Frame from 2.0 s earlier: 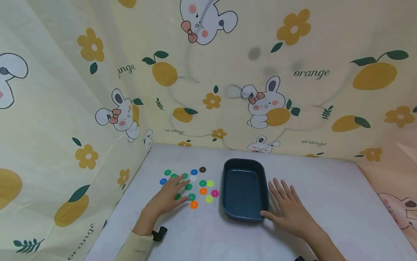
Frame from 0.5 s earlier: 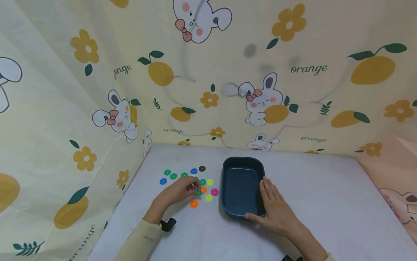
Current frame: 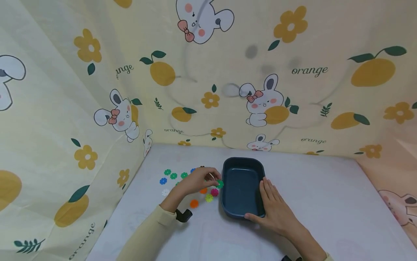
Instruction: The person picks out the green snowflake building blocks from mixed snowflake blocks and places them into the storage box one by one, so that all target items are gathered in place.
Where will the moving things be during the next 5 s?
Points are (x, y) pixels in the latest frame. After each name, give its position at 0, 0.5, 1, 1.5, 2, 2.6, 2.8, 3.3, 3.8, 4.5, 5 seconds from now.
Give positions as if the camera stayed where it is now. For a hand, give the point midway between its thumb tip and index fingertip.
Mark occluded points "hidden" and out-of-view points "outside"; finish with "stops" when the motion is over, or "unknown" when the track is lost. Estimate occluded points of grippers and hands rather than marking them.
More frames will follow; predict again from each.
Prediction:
green snowflake block: (220, 185) (238, 189) (249, 200) (251, 206) stops
green snowflake block: (203, 182) (203, 182) (203, 182) (203, 182) (203, 182) (203, 182) (203, 182) (203, 182) (211, 176) (238, 183) (246, 192)
left hand: (223, 183) (242, 187) (252, 196) (255, 201) (241, 181) (212, 178) (208, 181) (207, 182) (214, 176) (241, 180) (251, 189)

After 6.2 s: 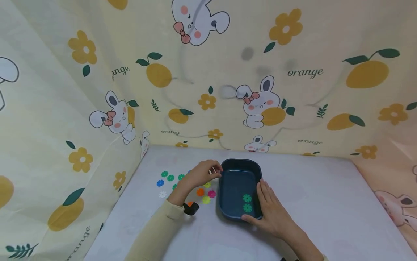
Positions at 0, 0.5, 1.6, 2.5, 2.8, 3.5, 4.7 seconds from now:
green snowflake block: (186, 188) (186, 188) (189, 187) (231, 178) (240, 181) (247, 188) (247, 190)
left hand: (225, 174) (199, 177) (194, 185) (233, 176) (244, 178) (249, 185) (212, 173)

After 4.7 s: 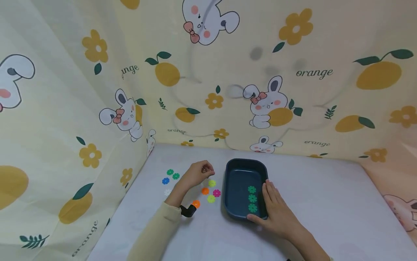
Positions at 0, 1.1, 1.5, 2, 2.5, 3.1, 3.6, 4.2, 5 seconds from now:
green snowflake block: hidden (181, 184) (193, 179) (219, 172) (239, 175) (249, 175) (254, 178) (252, 181) (252, 183)
left hand: (217, 172) (186, 185) (197, 178) (221, 171) (241, 171) (252, 171) (257, 175) (256, 178) (241, 170)

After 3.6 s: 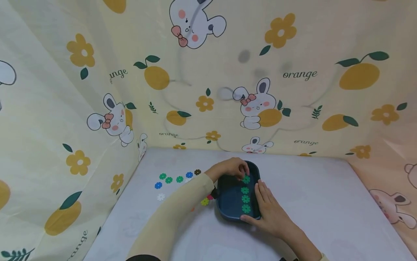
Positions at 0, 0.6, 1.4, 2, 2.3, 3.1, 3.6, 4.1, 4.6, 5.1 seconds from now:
green snowflake block: (172, 200) (172, 200) (172, 200) (172, 200) (172, 200) (175, 200) (197, 189) (225, 191) (238, 202) (237, 208)
left hand: (249, 176) (248, 178) (234, 172) (196, 182) (182, 193) (178, 199) (200, 187) (229, 189) (243, 199) (243, 204)

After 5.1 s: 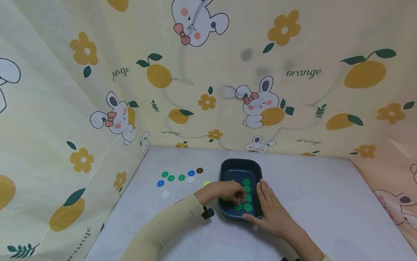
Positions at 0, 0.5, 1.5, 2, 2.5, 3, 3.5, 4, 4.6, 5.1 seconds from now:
green snowflake block: (182, 177) (182, 177) (182, 176) (182, 176) (186, 175) (203, 172) (222, 177) (236, 189) (238, 196) (238, 198)
left hand: (245, 203) (242, 191) (188, 175) (186, 177) (189, 174) (207, 170) (227, 174) (241, 185) (244, 192) (246, 187)

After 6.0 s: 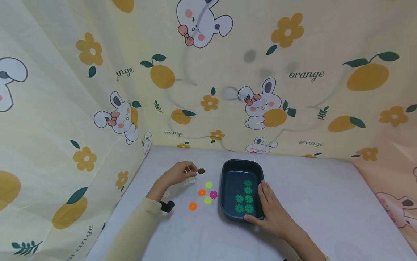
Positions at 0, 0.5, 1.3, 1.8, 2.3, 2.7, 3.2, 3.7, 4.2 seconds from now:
green snowflake block: hidden hidden (171, 177) (187, 174) (211, 173) (227, 177) (238, 184) (241, 187) (240, 189)
left hand: (200, 173) (179, 177) (176, 178) (190, 174) (215, 171) (231, 175) (243, 181) (246, 186) (245, 187)

